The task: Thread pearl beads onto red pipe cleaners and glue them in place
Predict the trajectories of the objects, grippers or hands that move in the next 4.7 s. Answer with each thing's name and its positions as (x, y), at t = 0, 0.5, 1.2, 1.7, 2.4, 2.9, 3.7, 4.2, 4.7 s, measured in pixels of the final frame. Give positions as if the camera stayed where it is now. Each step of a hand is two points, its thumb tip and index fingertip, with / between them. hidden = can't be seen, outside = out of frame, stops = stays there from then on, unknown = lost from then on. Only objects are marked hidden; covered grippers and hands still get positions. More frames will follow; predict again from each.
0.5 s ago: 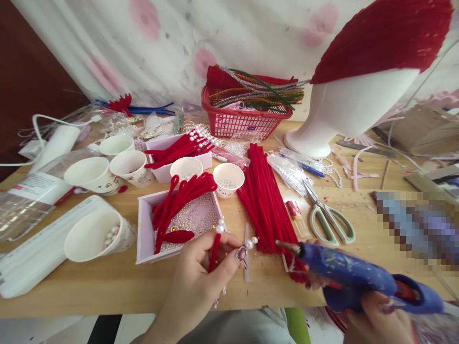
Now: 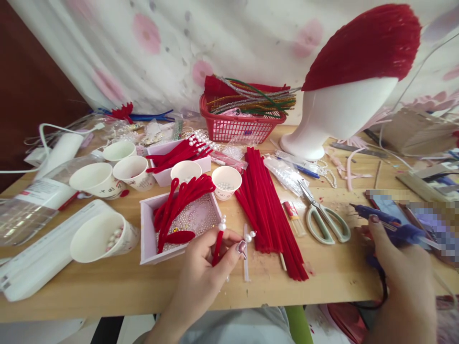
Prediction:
red pipe cleaner with pearl ends: (219, 252) (230, 243) (269, 250) (260, 210) (276, 223) (277, 221) (276, 230) stops
left hand: (241, 242)/(240, 245) (241, 231)/(246, 231) (204, 213)/(215, 205) (204, 208)/(210, 213) (250, 179)/(242, 203) (253, 186)/(244, 204) (248, 191)/(240, 222) (248, 193)/(240, 224) (245, 194)/(238, 223)

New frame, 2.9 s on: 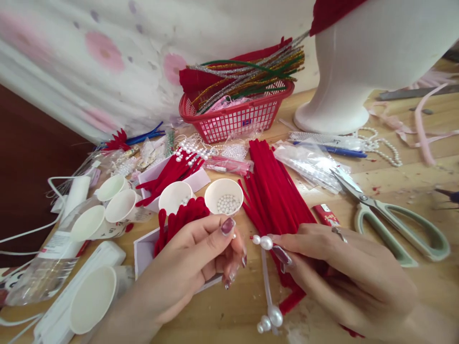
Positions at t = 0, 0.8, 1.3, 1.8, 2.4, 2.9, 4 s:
red pipe cleaner with pearl ends: (296, 285) (298, 295) (297, 295) (295, 295) (292, 293) (297, 298) (294, 248)
left hand: (244, 224)/(239, 251) (242, 228)/(241, 273) (244, 230)/(240, 278) (242, 229)/(238, 276) (245, 231)/(236, 274) (246, 231)/(236, 273) outside
right hand: (280, 246)/(259, 254) (288, 254)/(266, 253) (288, 255)/(265, 253) (286, 257)/(264, 254) (285, 255)/(261, 252) (283, 251)/(263, 258) (308, 208)/(304, 206)

